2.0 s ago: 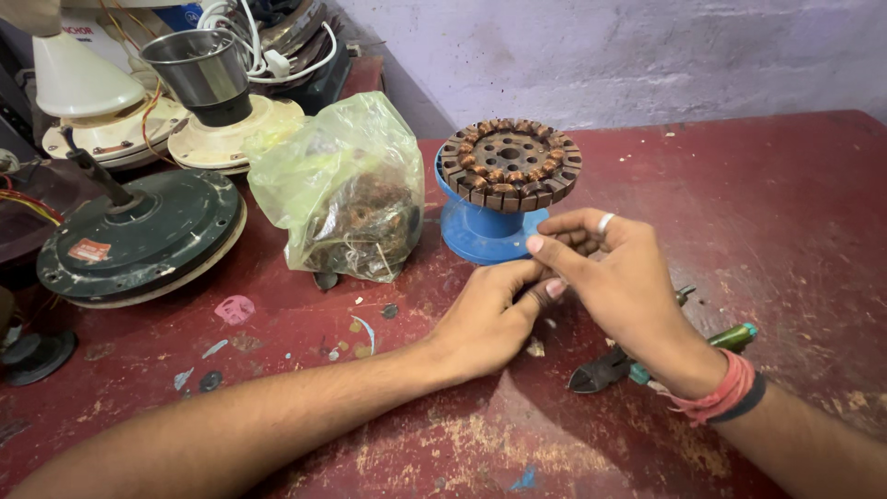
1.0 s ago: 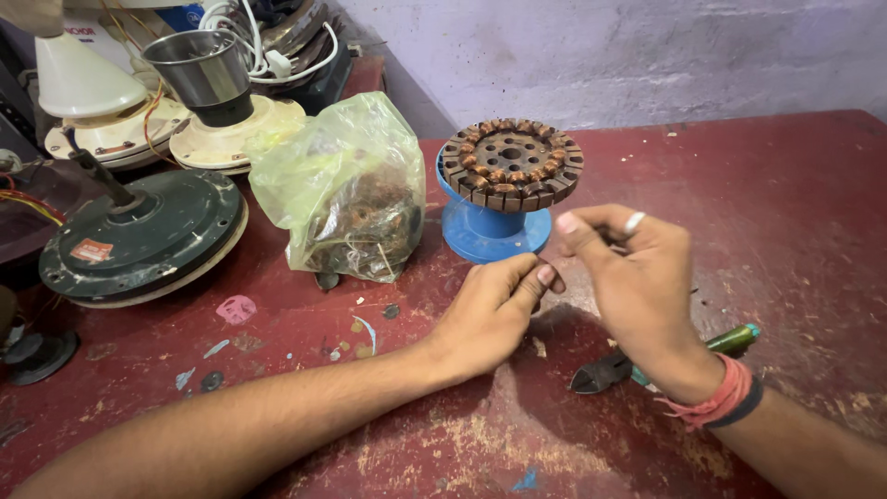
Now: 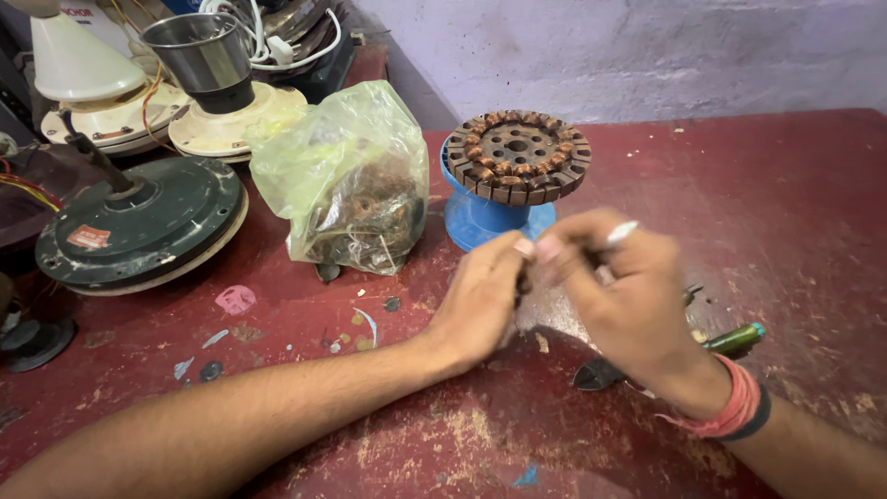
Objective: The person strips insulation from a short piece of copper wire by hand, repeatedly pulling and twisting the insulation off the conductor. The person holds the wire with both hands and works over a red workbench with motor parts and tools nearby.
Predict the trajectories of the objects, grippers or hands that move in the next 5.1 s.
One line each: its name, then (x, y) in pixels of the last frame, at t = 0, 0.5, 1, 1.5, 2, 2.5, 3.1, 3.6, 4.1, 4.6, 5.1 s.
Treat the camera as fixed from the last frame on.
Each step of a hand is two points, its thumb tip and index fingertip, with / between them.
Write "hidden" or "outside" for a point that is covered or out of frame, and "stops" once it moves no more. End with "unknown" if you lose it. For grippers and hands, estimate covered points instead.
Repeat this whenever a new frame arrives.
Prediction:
left hand: (521, 242)/(522, 280) (528, 253)/(544, 258) (565, 277)/(547, 297) (494, 223)/(518, 255) (502, 228)/(536, 257) (508, 236)/(547, 228) (516, 239)/(549, 273) (516, 243)/(553, 270) (514, 235)/(532, 259) (505, 224)/(526, 264) (504, 221)/(535, 229)
right hand: (547, 244)/(541, 247) (535, 245)/(529, 235) (580, 221)/(575, 216) (517, 294)/(515, 276) (526, 298)/(513, 285) (550, 277)/(535, 252) (518, 340)/(518, 313) (526, 318)/(513, 305) (514, 344)/(495, 311) (511, 334)/(503, 300) (521, 293)/(514, 260)

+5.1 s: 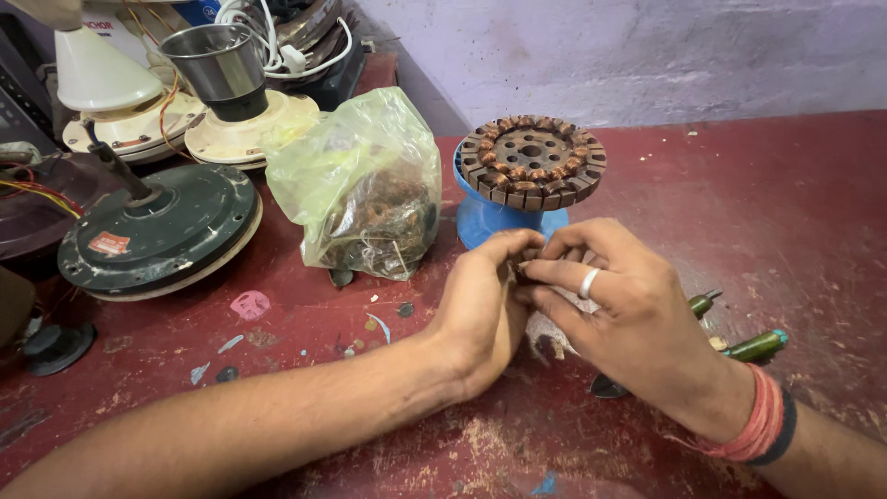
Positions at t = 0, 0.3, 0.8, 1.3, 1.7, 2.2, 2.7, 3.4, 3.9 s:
small tangled bundle of copper wire: (517, 274) (521, 279) (528, 287) (514, 289) (523, 284) hidden hidden (509, 296) hidden
left hand: (516, 226)/(548, 234) (523, 221)/(574, 230) (505, 229)/(571, 264) (520, 229)/(550, 242) (513, 233)/(549, 263) (515, 233)/(523, 264) (526, 279)/(550, 237) (513, 226)/(538, 254) (527, 246)/(550, 301)
right hand: (534, 299)/(526, 266) (568, 281)/(549, 263) (540, 288)/(539, 272) (522, 337)/(521, 269) (546, 311)/(535, 297) (529, 327)/(510, 297) (526, 333)/(522, 320) (526, 342)/(516, 322) (535, 326)/(529, 329)

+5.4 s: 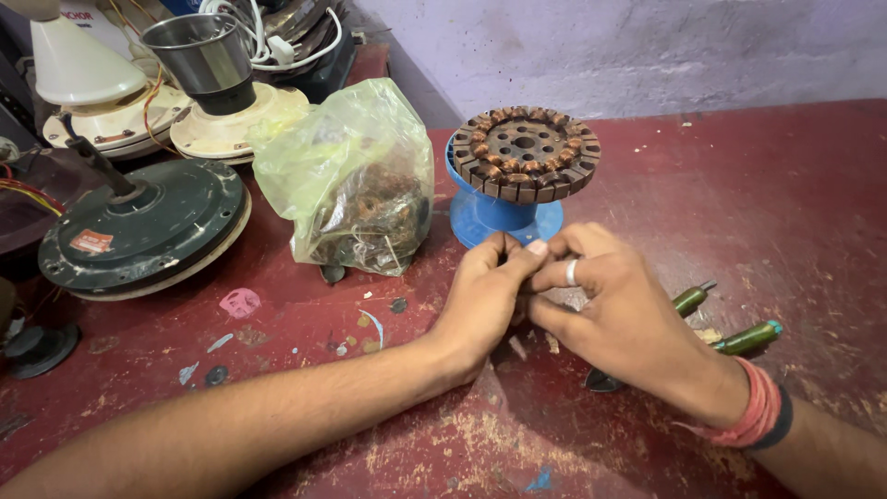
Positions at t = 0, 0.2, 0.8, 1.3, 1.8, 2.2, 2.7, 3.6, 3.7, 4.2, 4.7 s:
left hand: (538, 241)/(528, 269) (536, 257)/(551, 264) (546, 240)/(543, 283) (543, 242)/(560, 280) (576, 261)/(556, 318) (558, 255)/(580, 284) (556, 260)/(580, 266) (543, 241)/(562, 278) (549, 252)/(564, 282) (551, 242)/(561, 287) (536, 232)/(538, 276)
right hand: (534, 308)/(529, 285) (548, 249)/(549, 255) (584, 223)/(581, 216) (535, 311)/(529, 291) (564, 233)/(555, 231) (589, 218)/(584, 218) (591, 227)/(587, 224) (543, 289)/(532, 287) (571, 235)/(567, 234) (582, 221)/(571, 213) (568, 252)/(557, 243)

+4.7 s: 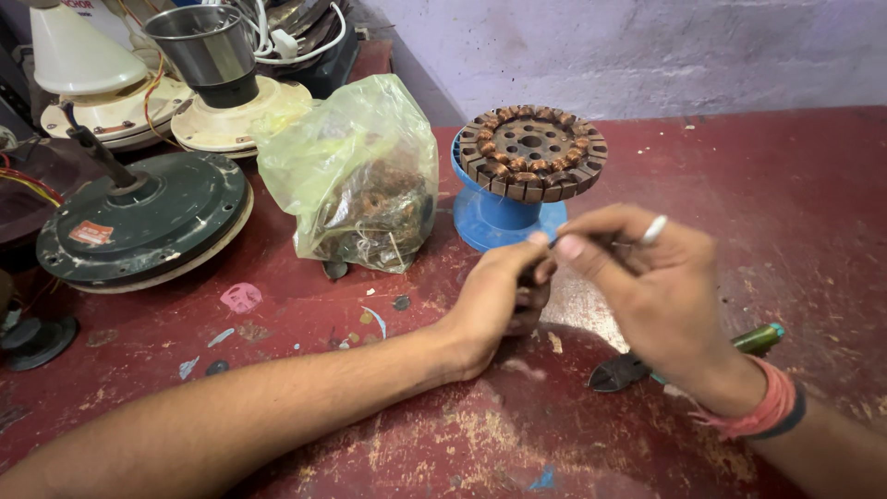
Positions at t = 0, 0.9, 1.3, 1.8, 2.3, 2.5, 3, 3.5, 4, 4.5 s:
left hand: (539, 231)/(540, 275) (572, 257)/(582, 302) (552, 246)/(562, 283) (532, 233)/(551, 267) (560, 260)/(549, 300) (560, 247)/(543, 295) (523, 228)/(547, 260) (542, 258)/(558, 260) (563, 247)/(547, 300) (549, 282)/(581, 268)
right hand: (571, 252)/(560, 242) (578, 232)/(571, 230) (587, 238)/(581, 228) (528, 315)/(529, 296) (576, 226)/(575, 226) (594, 218)/(594, 224) (560, 255)/(562, 260) (549, 277)/(539, 271) (588, 217)/(577, 218) (587, 220)/(581, 213)

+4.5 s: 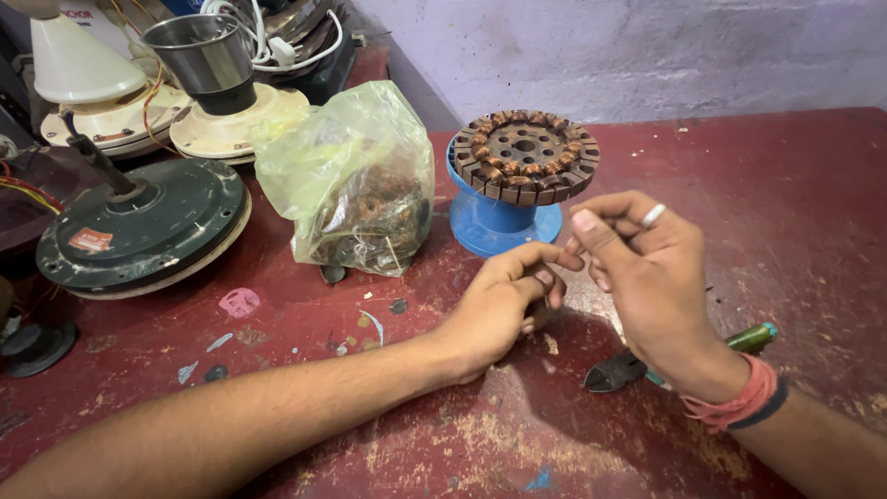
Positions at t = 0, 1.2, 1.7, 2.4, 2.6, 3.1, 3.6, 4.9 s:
left hand: (545, 285)/(577, 270) (581, 269)/(550, 323) (548, 247)/(559, 304) (536, 245)/(557, 282) (575, 270)/(594, 298) (548, 249)/(551, 313) (539, 242)/(564, 277) (542, 249)/(555, 287)
right hand: (582, 223)/(576, 216) (563, 236)/(551, 229) (567, 249)/(554, 238) (569, 254)/(550, 257) (559, 234)/(550, 228) (586, 222)/(578, 211) (538, 301)/(538, 288) (591, 228)/(576, 236)

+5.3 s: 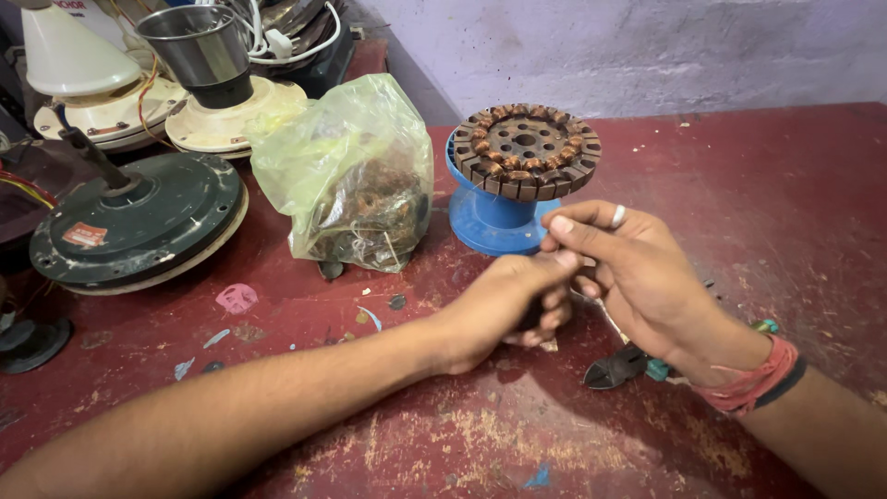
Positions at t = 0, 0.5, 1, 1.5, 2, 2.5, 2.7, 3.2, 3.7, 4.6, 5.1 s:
small tangled bundle of copper wire: (532, 312) (531, 304) (529, 299) (517, 287) hidden hidden hidden (520, 306) (522, 280) (522, 298) (514, 284)
left hand: (568, 248)/(554, 302) (492, 193)/(582, 265) (504, 194)/(590, 267) (524, 217)/(568, 268) (588, 270)/(549, 327) (592, 288)/(583, 327) (573, 261)/(539, 322) (552, 246)/(566, 296) (532, 233)/(549, 271) (548, 256)/(555, 274) (522, 219)/(542, 260)
right hand: (567, 225)/(549, 223) (593, 213)/(584, 205) (615, 201)/(609, 202) (534, 298)/(519, 277) (569, 230)/(559, 224) (582, 228)/(569, 226) (611, 217)/(599, 212) (619, 222)/(613, 212) (520, 319)/(517, 301) (593, 216)/(587, 208) (539, 272)/(533, 263)

